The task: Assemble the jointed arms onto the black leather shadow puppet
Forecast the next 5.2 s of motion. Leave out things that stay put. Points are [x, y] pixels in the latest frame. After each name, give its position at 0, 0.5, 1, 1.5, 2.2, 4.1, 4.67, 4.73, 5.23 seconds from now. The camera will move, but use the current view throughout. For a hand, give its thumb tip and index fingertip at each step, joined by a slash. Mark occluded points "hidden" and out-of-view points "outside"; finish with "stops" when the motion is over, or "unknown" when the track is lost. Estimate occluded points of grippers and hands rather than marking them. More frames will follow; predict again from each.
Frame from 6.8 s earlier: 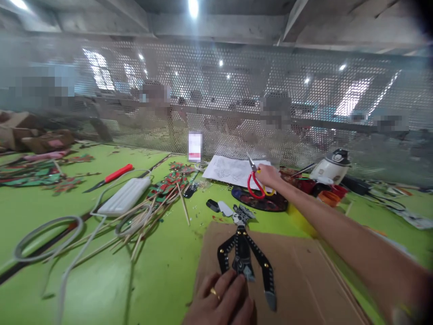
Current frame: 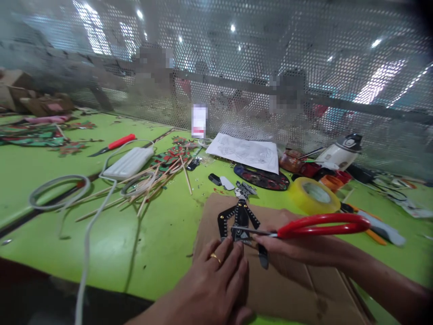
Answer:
scissors with red and yellow handles: [294, 230] [291, 228] [288, 226] [289, 227] [286, 222] [296, 232] [290, 231] [291, 230] [309, 236]
left hand: [249, 308]/[250, 261] [248, 312]/[248, 265] [245, 307]/[247, 264] [248, 306]/[248, 264] [246, 308]/[249, 263] [253, 308]/[251, 260] [248, 305]/[252, 264] [246, 302]/[252, 265] [231, 225]/[245, 223]

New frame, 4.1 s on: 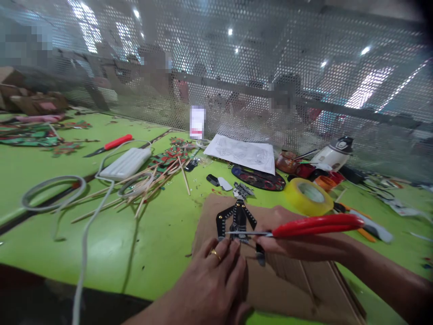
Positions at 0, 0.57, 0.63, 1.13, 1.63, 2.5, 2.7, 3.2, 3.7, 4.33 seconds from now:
scissors with red and yellow handles: [291, 230] [286, 229] [286, 228] [304, 233] [311, 237] [305, 235] [305, 234] [303, 232] [307, 229] [301, 230]
black jointed shadow puppet: [239, 219] [239, 219] [239, 219] [243, 217] [236, 220] [226, 225] stops
left hand: [251, 304]/[248, 258] [246, 302]/[250, 262] [244, 298]/[249, 263] [229, 224]/[242, 222] unknown
right hand: [257, 239]/[271, 245] [251, 235]/[264, 254] [251, 235]/[265, 253] [264, 235]/[279, 264] [270, 232]/[284, 257] [266, 233]/[280, 254] [268, 233]/[283, 253] [267, 233]/[284, 253] [268, 230]/[287, 253] [266, 232]/[283, 251]

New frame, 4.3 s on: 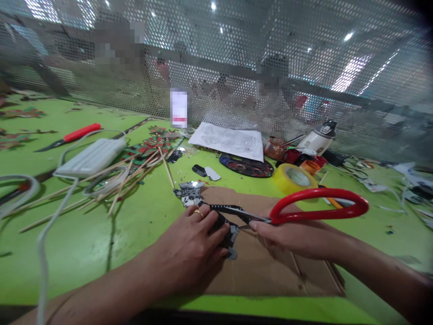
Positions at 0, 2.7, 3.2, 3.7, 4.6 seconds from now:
scissors with red and yellow handles: [289, 215] [295, 231] [294, 235] [284, 229] [255, 221]
left hand: [227, 249]/[228, 239] [217, 263]/[226, 246] [217, 264]/[225, 253] [216, 265]/[221, 264] [218, 263]/[226, 254]
right hand: [255, 220]/[271, 237] [249, 236]/[264, 259] [248, 240]/[257, 260] [244, 234]/[262, 265] [231, 236]/[240, 253]

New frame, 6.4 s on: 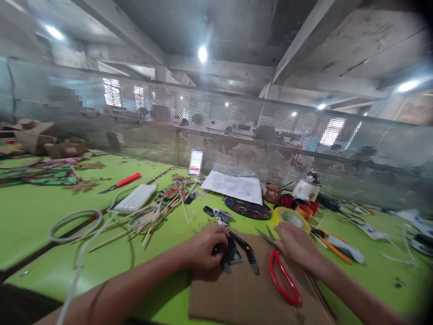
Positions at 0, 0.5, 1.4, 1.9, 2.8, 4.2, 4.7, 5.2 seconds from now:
small black leather puppet piece: [209, 210] [209, 210] [206, 200] [231, 220] [240, 229] [225, 215] [206, 203] [211, 211]
left hand: [220, 255]/[226, 255] [218, 242]/[223, 243] [201, 196]/[202, 198] [235, 210]/[235, 210] [245, 222]/[243, 226] [231, 206]/[227, 212] [209, 198]/[209, 199] [214, 205]/[214, 206]

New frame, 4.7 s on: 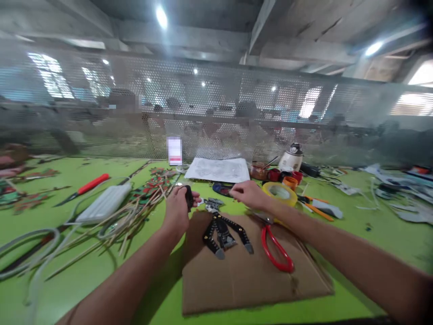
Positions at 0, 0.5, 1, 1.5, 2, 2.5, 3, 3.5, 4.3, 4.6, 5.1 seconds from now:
small black leather puppet piece: [189, 196] [197, 203] [197, 204] [200, 204] [209, 213] [230, 223] [226, 225] [227, 226] [191, 202] [195, 203] [186, 218]
tiny brass fastener: hidden hidden hidden hidden [215, 191] [222, 203] [231, 216] [234, 217] hidden hidden hidden
left hand: [192, 190]/[191, 191] [199, 195]/[199, 196] [196, 197]/[197, 195] [199, 199]/[201, 197] [213, 201]/[214, 201] [234, 214]/[232, 215] [233, 216]/[229, 217] [231, 216]/[232, 217] [197, 196]/[195, 198] [201, 198]/[200, 203] [193, 209]/[193, 215]
right hand: [231, 195]/[231, 201] [197, 189]/[198, 183] [198, 184]/[198, 187] [198, 186]/[197, 189] [214, 194]/[214, 192] [235, 210]/[232, 209] [236, 222]/[229, 219] [235, 218]/[233, 219] [240, 210]/[240, 211] [238, 214]/[239, 214] [239, 223]/[242, 223]

